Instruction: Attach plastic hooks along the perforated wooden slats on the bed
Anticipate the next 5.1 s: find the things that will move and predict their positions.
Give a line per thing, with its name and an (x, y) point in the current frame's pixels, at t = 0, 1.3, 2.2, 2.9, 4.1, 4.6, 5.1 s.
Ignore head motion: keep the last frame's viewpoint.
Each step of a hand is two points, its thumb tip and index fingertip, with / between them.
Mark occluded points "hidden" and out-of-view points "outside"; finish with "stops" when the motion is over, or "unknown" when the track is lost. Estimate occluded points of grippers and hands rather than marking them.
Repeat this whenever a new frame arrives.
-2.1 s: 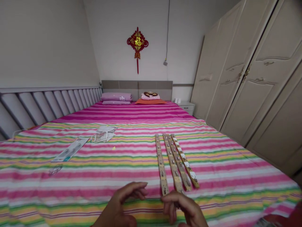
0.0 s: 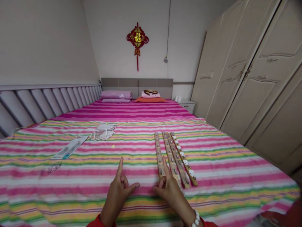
perforated wooden slat: (159, 161) (144, 166) (129, 162) (127, 159) (131, 175) (132, 175) (135, 168)
bunch of clear plastic hooks: (159, 159) (144, 164) (126, 154) (122, 149) (114, 146) (114, 146) (117, 146)
left hand: (138, 180)/(121, 160) (151, 196)/(145, 196) (129, 159)/(127, 155) (131, 151)/(125, 149) (117, 143)/(116, 146) (119, 142)/(116, 145) (122, 149)/(119, 145)
right hand: (154, 186)/(160, 160) (152, 175)/(145, 187) (131, 168)/(128, 169) (127, 161)/(124, 164) unknown

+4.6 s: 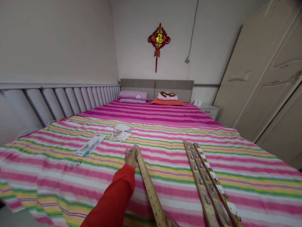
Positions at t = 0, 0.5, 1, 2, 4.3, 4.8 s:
perforated wooden slat: (149, 187) (153, 180) (158, 172) stops
bunch of clear plastic hooks: (132, 151) (135, 152) (136, 152) (136, 157) hidden hidden
bunch of clear plastic hooks: (200, 181) (200, 181) (200, 181) (203, 187) hidden (135, 149)
left hand: (137, 147)/(133, 149) (140, 154)/(136, 150) (140, 158)/(136, 148) (149, 191)/(147, 182) unknown

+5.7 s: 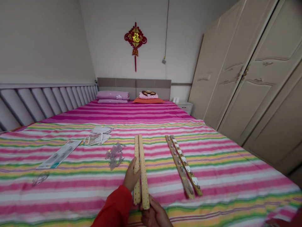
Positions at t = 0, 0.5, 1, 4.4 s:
perforated wooden slat: (178, 166) (178, 166) (179, 165) (156, 173)
bunch of clear plastic hooks: (179, 165) (179, 165) (179, 165) (119, 151)
left hand: (140, 167)/(136, 157) (146, 169)/(141, 157) (146, 170)/(143, 159) (130, 154)/(129, 148)
right hand: (149, 196)/(145, 197) (169, 199)/(162, 202) (192, 191)/(188, 191) (164, 202)/(159, 203)

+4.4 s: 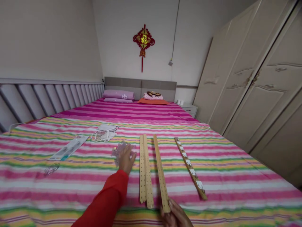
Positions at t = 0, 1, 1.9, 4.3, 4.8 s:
perforated wooden slat: (160, 173) (154, 168) stops
perforated wooden slat: (190, 167) (190, 165) (173, 161) hidden hidden
bunch of white plastic hooks: (190, 166) (191, 165) (173, 161) hidden hidden
left hand: (135, 153)/(134, 147) (147, 171)/(149, 164) (145, 166)/(146, 163) unknown
right hand: (169, 202)/(163, 203) (205, 197)/(192, 200) (183, 186)/(181, 186) unknown

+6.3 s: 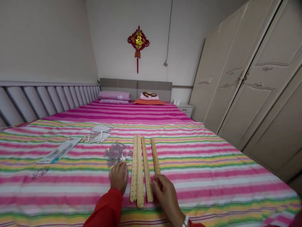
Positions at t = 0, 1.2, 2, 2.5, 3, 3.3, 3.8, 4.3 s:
left hand: (124, 168)/(126, 163) (124, 166)/(124, 162) (124, 167)/(124, 161) (124, 167)/(124, 162) (124, 167)/(124, 162) (124, 167)/(124, 162) (124, 167)/(124, 162) (111, 168)/(114, 162)
right hand: (155, 180)/(152, 180) (141, 172)/(139, 170) (147, 173)/(144, 170) (141, 176)/(137, 173) (139, 175)/(136, 167) (140, 175)/(137, 167) (141, 173)/(138, 165) (160, 192)/(156, 189)

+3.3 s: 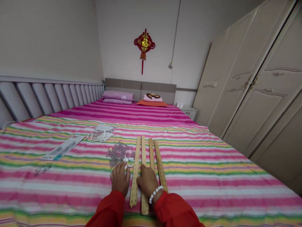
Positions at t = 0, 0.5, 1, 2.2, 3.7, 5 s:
single white plastic hook: hidden hidden (116, 165) (145, 191) (169, 201) (170, 193)
left hand: (127, 168)/(127, 163) (127, 168)/(127, 163) (114, 169)/(117, 163) (138, 201)/(143, 196) (171, 205)/(169, 194) (161, 194)/(163, 190)
right hand: (143, 178)/(140, 170) (144, 176)/(142, 167) (165, 198)/(160, 195) (170, 203)/(161, 199) (171, 194)/(167, 192) (170, 195)/(172, 203)

